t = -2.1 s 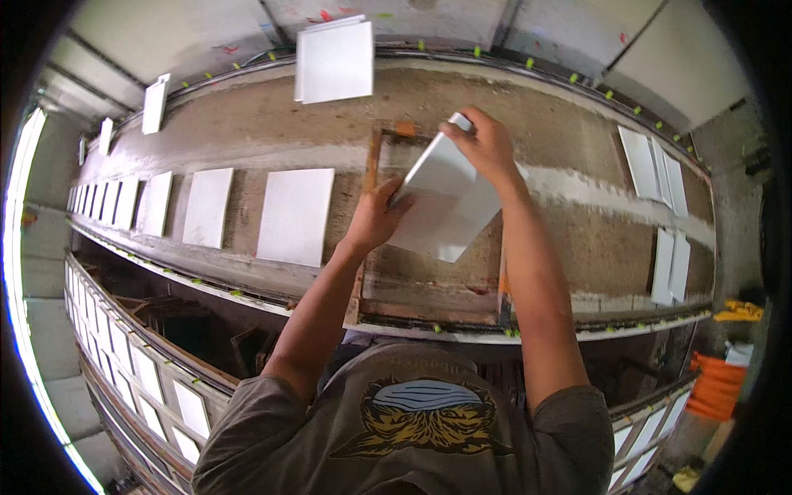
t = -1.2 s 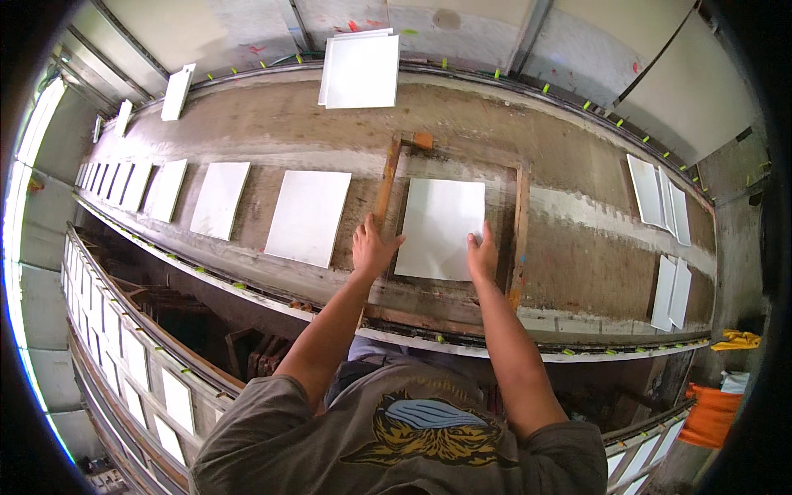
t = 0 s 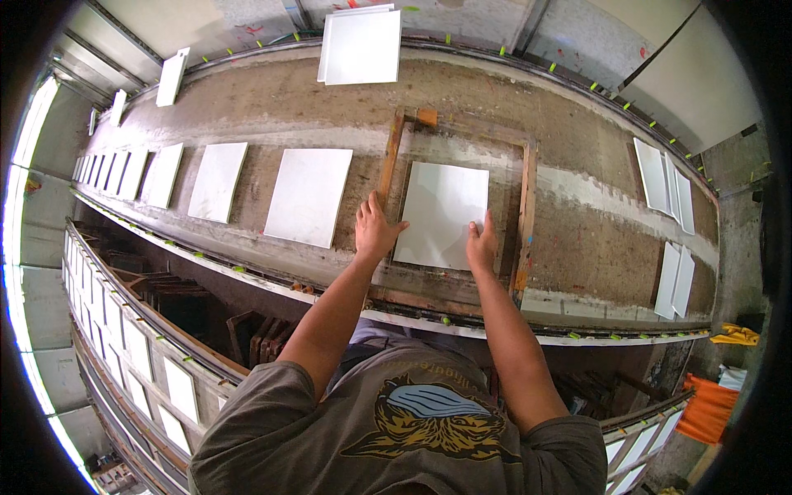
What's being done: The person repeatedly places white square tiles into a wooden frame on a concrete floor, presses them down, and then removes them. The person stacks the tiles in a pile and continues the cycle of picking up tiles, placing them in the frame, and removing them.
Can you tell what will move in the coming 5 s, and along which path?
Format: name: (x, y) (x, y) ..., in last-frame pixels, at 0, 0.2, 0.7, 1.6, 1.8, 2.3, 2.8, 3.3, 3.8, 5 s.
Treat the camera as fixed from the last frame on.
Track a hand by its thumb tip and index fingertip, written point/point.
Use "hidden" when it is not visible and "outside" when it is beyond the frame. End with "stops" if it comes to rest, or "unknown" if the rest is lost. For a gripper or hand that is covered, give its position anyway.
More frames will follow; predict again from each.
left hand: (405, 225)/(371, 193) (404, 226)/(371, 192) (405, 225)/(371, 192) (403, 226)/(369, 192) (404, 228)/(371, 194) (403, 230)/(370, 196) (402, 234)/(369, 201) (401, 233)/(368, 200) (401, 228)/(369, 195) (381, 245)/(367, 221)
right hand: (472, 224)/(489, 210) (471, 225)/(490, 212) (473, 225)/(491, 212) (469, 229)/(489, 212) (459, 229)/(472, 203) (448, 204)/(466, 180) (412, 197)/(421, 171) (443, 229)/(465, 203) (447, 225)/(467, 200) (515, 265)/(532, 259)

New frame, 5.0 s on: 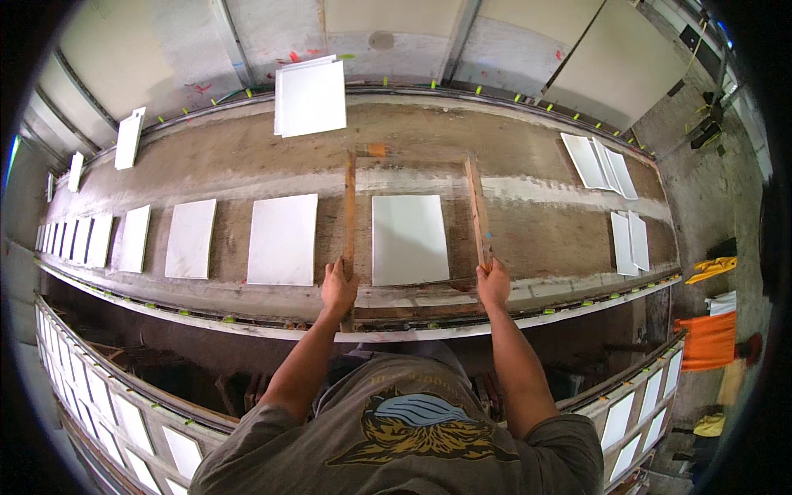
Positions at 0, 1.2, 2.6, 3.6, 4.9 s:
wooden frame: (415, 233) (505, 228) (516, 232) stops
left hand: (356, 276)/(339, 257) (462, 266)/(445, 246) (473, 278)/(455, 258) (587, 266)/(575, 259) (615, 257)/(605, 246)
right hand: (479, 268)/(492, 259) (551, 257)/(558, 253) (557, 266)/(567, 261) (617, 250)/(626, 252) (624, 258)/(626, 260)

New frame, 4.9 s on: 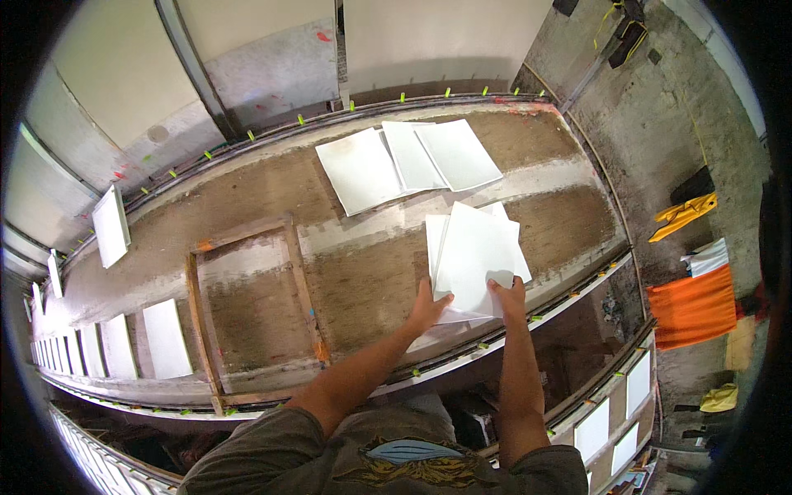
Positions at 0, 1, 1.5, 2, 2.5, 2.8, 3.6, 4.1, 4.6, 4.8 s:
white square tile: (476, 257) (485, 220) (485, 220) (485, 220) (485, 220) (485, 220) (495, 231) (487, 169) (410, 109) (412, 106)
stack of white tiles: (468, 266) (468, 266) (468, 266) (468, 266) (468, 266) (468, 266) (477, 255) (462, 195) (390, 122) (390, 122)
stack of white tiles: (411, 160) (411, 160) (389, 162) (377, 161) (359, 121) (366, 118) (342, 120) stops
left hand: (452, 295)/(436, 280) (405, 191)/(395, 192) (366, 207)/(363, 206) (351, 196)/(342, 211) (340, 165)/(322, 170) (365, 172)/(337, 164) (454, 265)/(427, 258) (430, 220)/(409, 216) (368, 153)/(339, 149) (372, 165)/(353, 175)
right hand: (490, 281)/(503, 278) (455, 182)/(478, 175) (412, 186)/(425, 177) (401, 184)/(414, 176) (385, 151)/(404, 139) (393, 150)/(414, 143) (499, 251)/(514, 245) (478, 196)/(490, 182) (408, 127)/(429, 110) (417, 147)/(444, 135)

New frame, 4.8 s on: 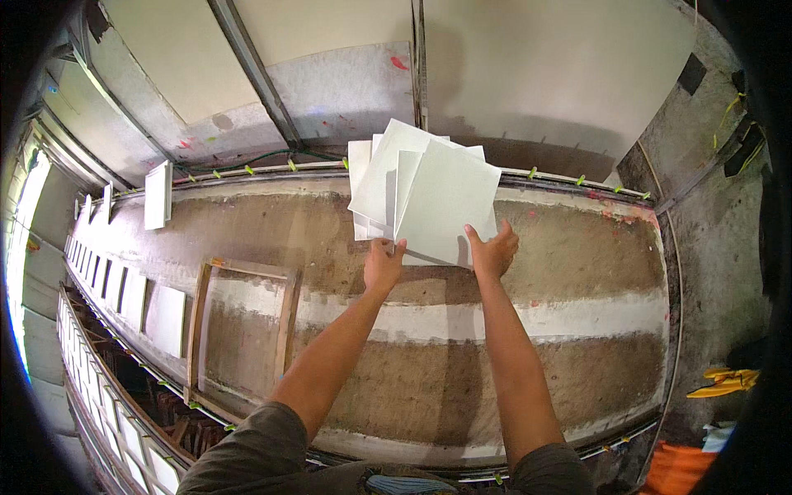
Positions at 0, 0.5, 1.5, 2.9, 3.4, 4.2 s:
white square tile: (448, 204) (453, 179) (445, 209) (227, 343) (235, 347) (239, 346)
stack of white tiles: (431, 204) (411, 195) stops
left hand: (405, 240)/(385, 242) (407, 220)/(398, 227) (410, 256)/(390, 231) (224, 340)/(221, 329) (233, 347)/(231, 343) (233, 350)/(231, 348)
right hand: (469, 231)/(508, 223) (468, 221)/(496, 210) (491, 227)/(500, 218) (286, 333)/(301, 315) (285, 339)/(297, 328) (285, 343)/(296, 331)

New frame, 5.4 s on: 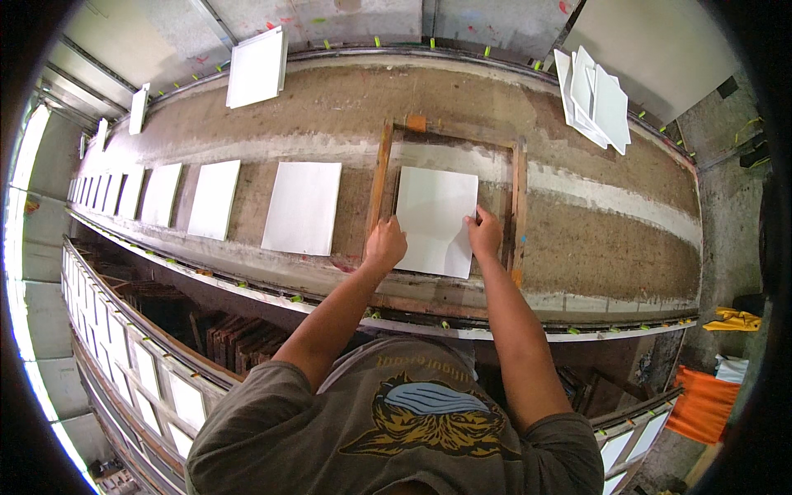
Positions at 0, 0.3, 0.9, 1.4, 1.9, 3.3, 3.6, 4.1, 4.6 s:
left hand: (403, 234)/(394, 226) (407, 237)/(395, 216) (437, 230)/(424, 203) (435, 231)/(423, 203) (434, 232)/(422, 203) (437, 235)/(423, 205) (436, 235)/(422, 205) (426, 231)/(424, 205) (379, 235)/(361, 223)
right hand: (466, 219)/(477, 207) (466, 221)/(479, 207) (445, 221)/(463, 199) (446, 207)/(465, 185) (441, 222)/(452, 200) (464, 185)/(468, 202) (454, 207)/(458, 224) (493, 226)/(506, 229) (506, 255)/(524, 247)

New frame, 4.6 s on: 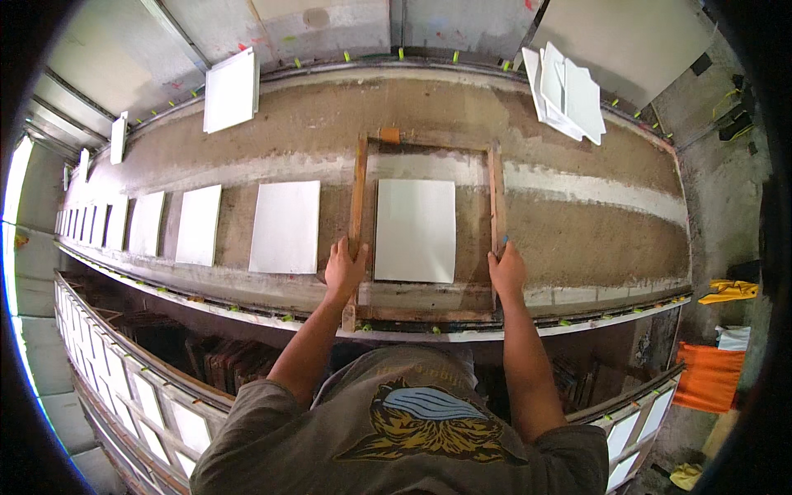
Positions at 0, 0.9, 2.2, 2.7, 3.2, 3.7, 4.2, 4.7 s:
wooden frame: (426, 229) (465, 203) (534, 225) (538, 228) (535, 231) (535, 230) (539, 233) (541, 234)
left hand: (363, 248)/(345, 238) (390, 223)/(377, 219) (487, 249)/(468, 241) (488, 250)/(471, 242) (485, 248)/(465, 240) (484, 259)/(469, 245) (485, 275)/(471, 256) (497, 253)/(480, 232)
right hand: (490, 256)/(508, 246) (535, 233)/(552, 221) (581, 249)/(592, 239) (583, 252)/(592, 244) (580, 252)/(591, 241) (583, 256)/(593, 247) (583, 261)/(593, 255) (585, 245)/(595, 243)

